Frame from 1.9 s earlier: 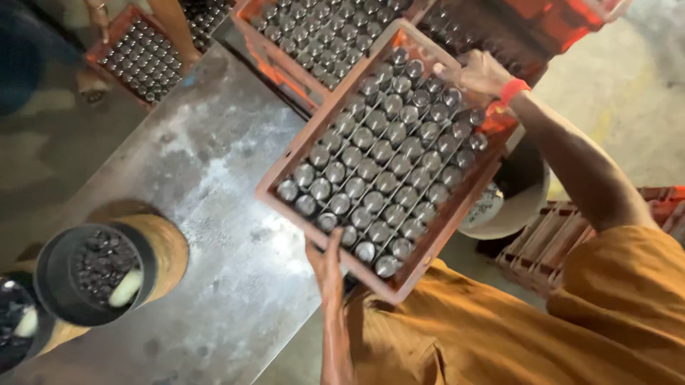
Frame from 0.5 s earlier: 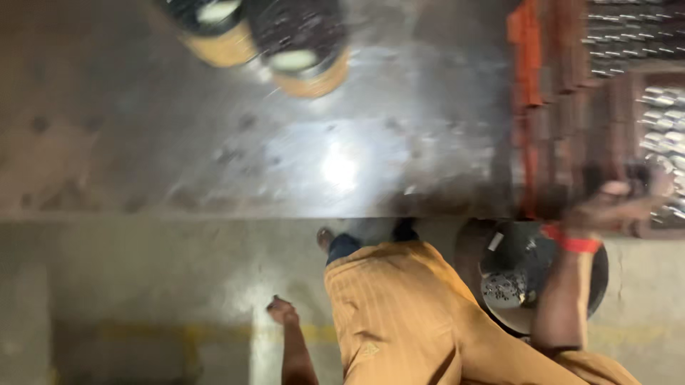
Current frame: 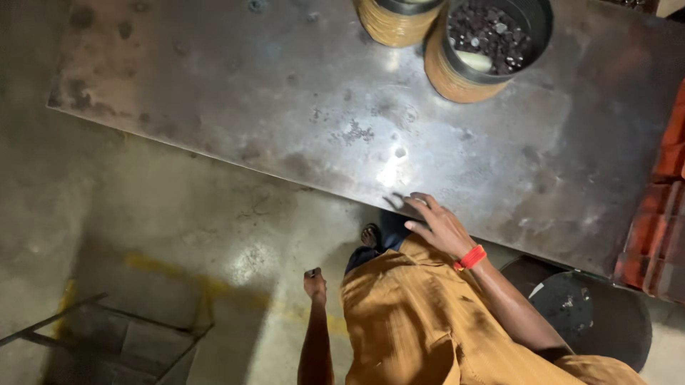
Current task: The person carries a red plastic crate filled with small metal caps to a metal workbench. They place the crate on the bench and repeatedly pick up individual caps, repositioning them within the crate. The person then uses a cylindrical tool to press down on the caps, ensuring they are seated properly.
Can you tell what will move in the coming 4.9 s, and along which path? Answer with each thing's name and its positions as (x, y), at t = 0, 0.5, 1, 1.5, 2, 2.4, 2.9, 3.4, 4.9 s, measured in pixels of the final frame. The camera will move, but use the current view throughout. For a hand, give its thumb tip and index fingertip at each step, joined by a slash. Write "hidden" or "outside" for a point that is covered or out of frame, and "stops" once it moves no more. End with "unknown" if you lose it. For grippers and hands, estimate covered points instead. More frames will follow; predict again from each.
left hand: (318, 255)/(317, 260) (275, 214)/(276, 217) (249, 210)/(248, 214) (235, 187)/(234, 190) (225, 210)/(225, 215) (171, 217)/(175, 221) (108, 230)/(113, 233) (44, 166)/(50, 170) outside
right hand: (407, 223)/(407, 198) (338, 178)/(340, 159) (320, 166)/(327, 147) (309, 160)/(319, 143) (309, 163)/(317, 146) (251, 158)/(257, 138) (149, 174)/(152, 155) (81, 117)/(92, 100) unknown

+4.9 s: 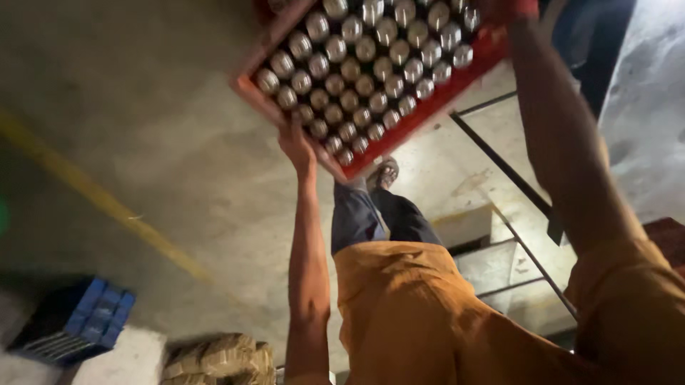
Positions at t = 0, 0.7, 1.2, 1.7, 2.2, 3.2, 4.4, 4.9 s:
red crate of shiny metal caps: (369, 64) (463, 228) outside outside outside outside outside outside
left hand: (291, 112)/(281, 105) (335, 220)/(323, 209) (550, 175)/(506, 171) outside outside/(676, 105) outside outside outside

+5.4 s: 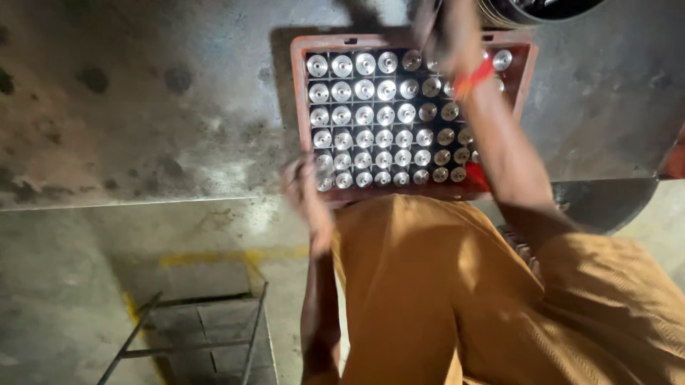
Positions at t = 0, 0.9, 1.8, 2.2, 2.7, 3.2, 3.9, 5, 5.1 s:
handful of small black caps: hidden (396, 157) (419, 178) (412, 172) (373, 149) (376, 147) (418, 160) (406, 161) (414, 165)
left hand: (306, 170)/(307, 162) (382, 135)/(404, 120) (395, 164)/(410, 141) (395, 150)/(422, 133) (361, 124)/(387, 110) (361, 123)/(385, 106) (407, 134)/(438, 120) (394, 140)/(419, 122) (410, 147)/(429, 130)

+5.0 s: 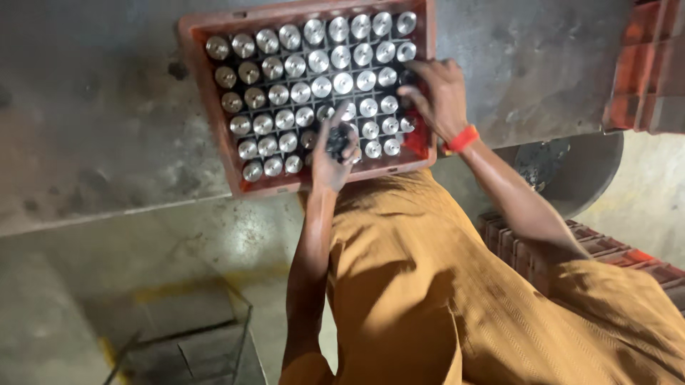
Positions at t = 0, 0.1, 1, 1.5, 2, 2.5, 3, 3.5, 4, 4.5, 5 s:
handful of small black caps: (339, 141) (350, 146) (353, 160) (370, 163) (343, 165) (331, 161) (316, 150) (324, 131) (309, 142) (304, 147) (293, 144)
left hand: (321, 120)/(346, 100) (340, 126)/(360, 108) (348, 144)/(359, 140) (368, 144)/(376, 134) (338, 145)/(347, 143) (326, 142)/(340, 137) (312, 131)/(321, 128) (328, 118)/(330, 112) (298, 117)/(310, 118) (294, 135)/(306, 130) (293, 125)/(302, 114)
right hand: (400, 96)/(405, 71) (393, 111)/(395, 94) (409, 107)/(402, 98) (395, 140)/(392, 134) (409, 134)/(403, 120) (380, 113)/(380, 104) (386, 28)/(380, 19) (340, 103)/(335, 100) (370, 39)/(362, 26) (358, 48)/(360, 29) (341, 70)/(337, 47)

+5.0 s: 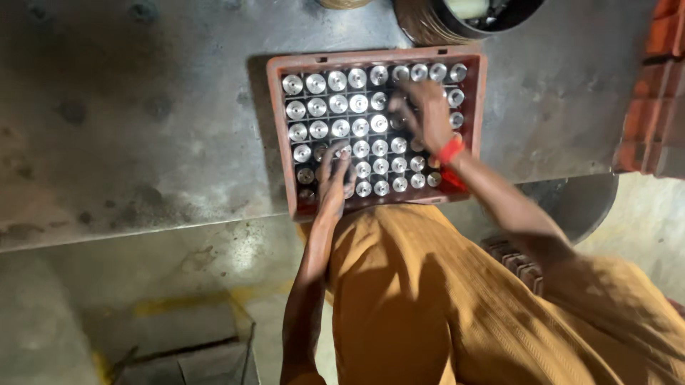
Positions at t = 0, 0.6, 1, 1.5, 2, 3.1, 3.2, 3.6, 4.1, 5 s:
handful of small black caps: (342, 171) (333, 163) (345, 152) (332, 164) (326, 161) (293, 182) (289, 182) (283, 183) (332, 173) (387, 169)
left hand: (346, 155)/(351, 144) (339, 127)/(345, 133) (345, 146)/(334, 125) (332, 148)/(336, 143) (326, 143)/(332, 135) (284, 162)/(293, 160) (278, 163)/(286, 160) (270, 166)/(277, 164) (313, 162)/(325, 151) (375, 149)/(388, 154)
right hand: (391, 108)/(390, 87) (388, 76)/(375, 68) (356, 138)/(349, 133) (365, 84)/(351, 76) (343, 131)/(338, 118) unknown

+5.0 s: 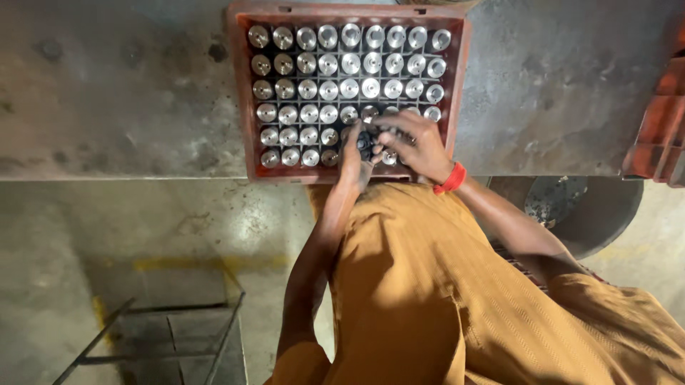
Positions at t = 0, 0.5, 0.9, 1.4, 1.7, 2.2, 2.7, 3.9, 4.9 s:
handful of small black caps: (366, 144) (362, 149) (342, 152) (360, 161) (347, 159) (363, 165) (359, 163) (373, 168) (376, 169)
left hand: (356, 121)/(369, 129) (353, 131)/(365, 137) (335, 131)/(352, 125) (365, 143)/(375, 134) (341, 143)/(355, 145) (366, 144)/(373, 133) (356, 143)/(369, 137) (380, 155)/(386, 151) (377, 150)/(385, 144)
right hand: (381, 139)/(377, 123) (402, 114)/(403, 107) (421, 73)/(410, 64) (369, 155)/(367, 146) (422, 103)/(420, 89) (407, 122)/(410, 109) (418, 125)/(418, 115) (406, 158)/(409, 149) (407, 159)/(405, 148)

